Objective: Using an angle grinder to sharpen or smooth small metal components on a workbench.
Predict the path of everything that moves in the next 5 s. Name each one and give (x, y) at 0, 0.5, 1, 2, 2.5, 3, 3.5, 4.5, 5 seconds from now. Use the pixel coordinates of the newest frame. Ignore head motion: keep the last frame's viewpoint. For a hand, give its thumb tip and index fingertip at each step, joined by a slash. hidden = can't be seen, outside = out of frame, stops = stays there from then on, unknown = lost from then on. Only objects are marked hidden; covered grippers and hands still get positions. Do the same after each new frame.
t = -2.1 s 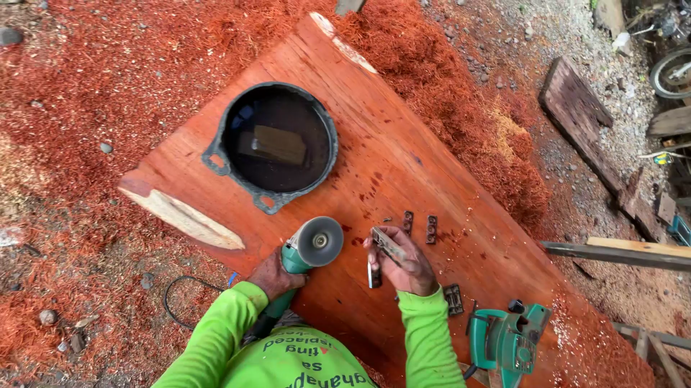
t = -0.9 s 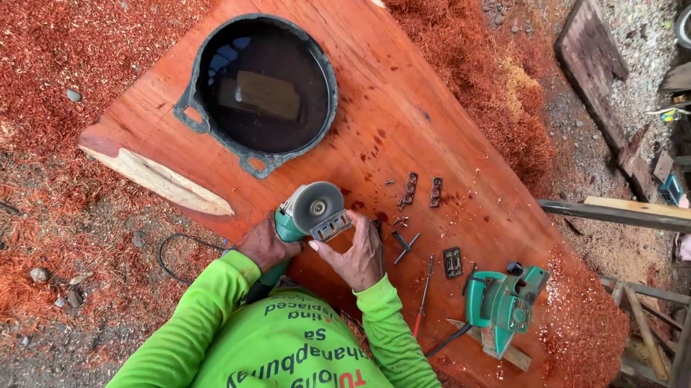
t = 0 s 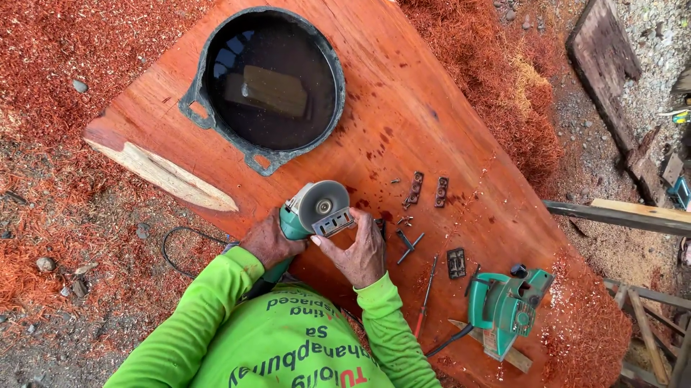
planer blade in metal holder: (334, 223) (334, 222) (335, 221) (341, 217) (345, 216) (349, 212) (351, 211) (356, 209) (358, 209)
right hand: (313, 240)/(349, 210) (312, 239)/(350, 210) (314, 237)/(350, 208) (321, 231)/(356, 205) (325, 229)/(359, 205) (328, 226)/(362, 203) (332, 223)/(366, 203) (337, 220)/(369, 204) (339, 219)/(372, 204)

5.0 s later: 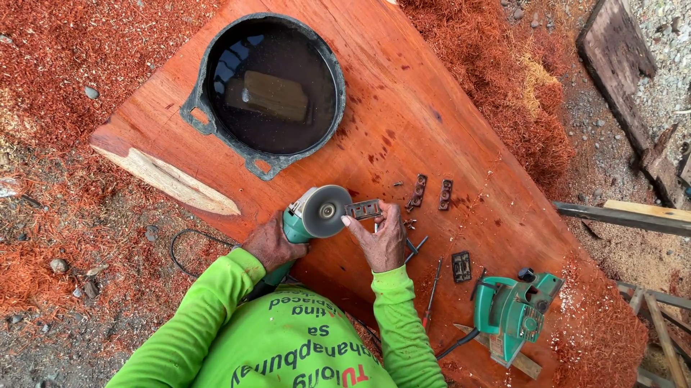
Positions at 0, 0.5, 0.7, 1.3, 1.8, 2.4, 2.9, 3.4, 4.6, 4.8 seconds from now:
planer blade in metal holder: (364, 209) (365, 210) (364, 211) (356, 213) (350, 215) (339, 224) (336, 226) (336, 226) (347, 218) (349, 217)
right hand: (345, 220)/(378, 205) (345, 219)/(379, 206) (343, 220)/(378, 206) (336, 224)/(371, 206) (331, 228)/(365, 206) (319, 240)/(354, 212) (316, 245)/(351, 215) (316, 245)/(351, 215) (328, 233)/(363, 208) (330, 232)/(365, 208)

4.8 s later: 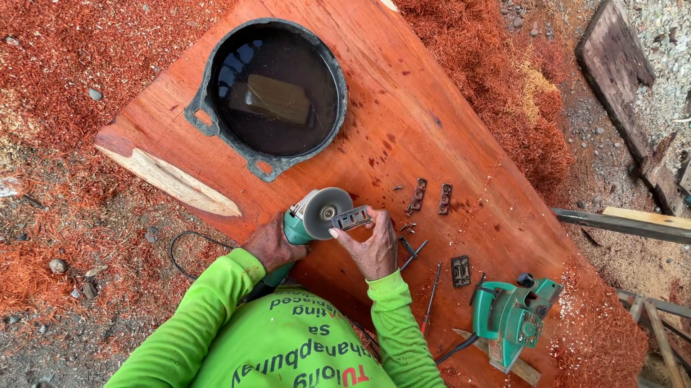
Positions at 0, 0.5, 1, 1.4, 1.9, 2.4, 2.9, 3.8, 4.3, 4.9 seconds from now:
green angle grinder: (300, 225) (300, 225) (300, 225) (300, 224) (296, 228) (295, 225) (295, 226) (299, 211) (301, 210) (305, 217)
planer blade in metal holder: (351, 219) (357, 216) (362, 215) (365, 213) (422, 239) (414, 239) (409, 237) (293, 116) (289, 98) (390, 165)
left hand: (314, 248)/(295, 228) (315, 249)/(296, 227) (314, 248)/(293, 227) (314, 249)/(294, 227) (310, 248)/(290, 227) (308, 246)/(289, 224) (307, 245)/(290, 224) (302, 237)/(297, 206) (307, 240)/(295, 220) (314, 243)/(299, 222)
right hand: (332, 233)/(366, 210) (336, 230)/(371, 209) (341, 226)/(376, 209) (345, 224)/(379, 208) (453, 244)/(405, 232) (444, 241)/(400, 230) (436, 240)/(394, 230) (286, 131)/(314, 105) (300, 95)/(323, 102) (377, 176)/(399, 156)

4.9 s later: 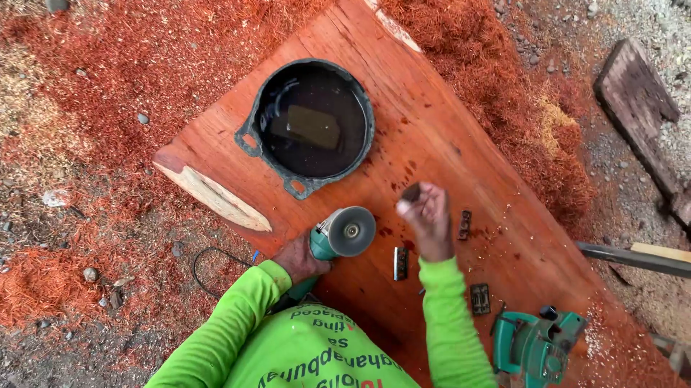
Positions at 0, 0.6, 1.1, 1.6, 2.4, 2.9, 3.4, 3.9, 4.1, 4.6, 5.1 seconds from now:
planer blade in metal holder: (410, 194) (360, 253) (357, 251) (357, 250) (362, 246) (367, 243) (370, 241) (374, 240) (375, 240) (379, 241) (382, 240)
right hand: (397, 204)/(419, 186) (341, 268)/(377, 239) (338, 267)/(373, 238) (338, 265)/(373, 236) (343, 260)/(377, 234) (348, 256)/(381, 233) (352, 253)/(386, 233) (355, 252)/(389, 233) (356, 251)/(391, 233) (359, 251)/(393, 234) (362, 248)/(396, 234)

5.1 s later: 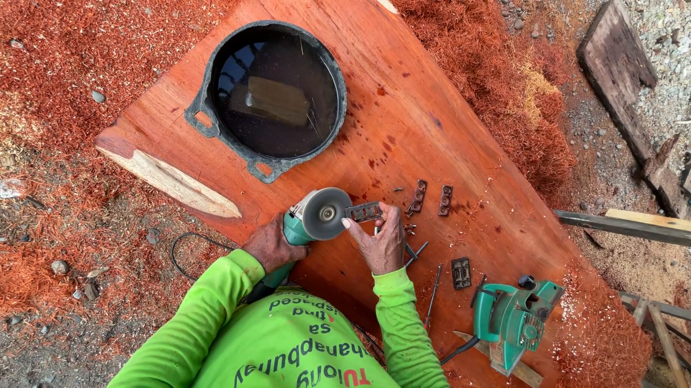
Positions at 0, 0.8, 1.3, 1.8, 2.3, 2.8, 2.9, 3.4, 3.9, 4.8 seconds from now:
planer blade in metal holder: (364, 212) (359, 215) (355, 216) (364, 212) (346, 223) (337, 226) (336, 226) (340, 225) (344, 221) (354, 216)
right hand: (343, 222)/(378, 206) (338, 225)/(374, 206) (336, 227)/(372, 207) (344, 223)/(379, 205) (327, 239)/(364, 208) (317, 247)/(352, 215) (318, 246)/(352, 215) (319, 242)/(354, 212) (323, 239)/(359, 211) (336, 230)/(370, 208)

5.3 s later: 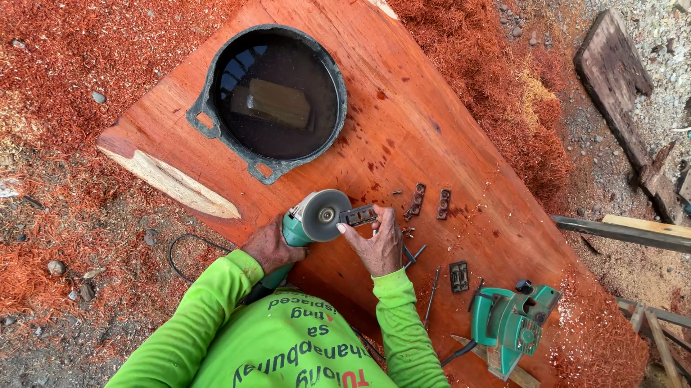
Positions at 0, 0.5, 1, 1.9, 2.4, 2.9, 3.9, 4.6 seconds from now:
planer blade in metal holder: (358, 216) (363, 215) (414, 233) (393, 231) (384, 233) (389, 237) stops
right hand: (340, 229)/(374, 209) (344, 226)/(378, 209) (446, 236)/(395, 225) (419, 230)/(390, 225) (407, 227)/(391, 223) (400, 233)/(400, 224) (394, 236)/(398, 225) (394, 235)/(398, 224)

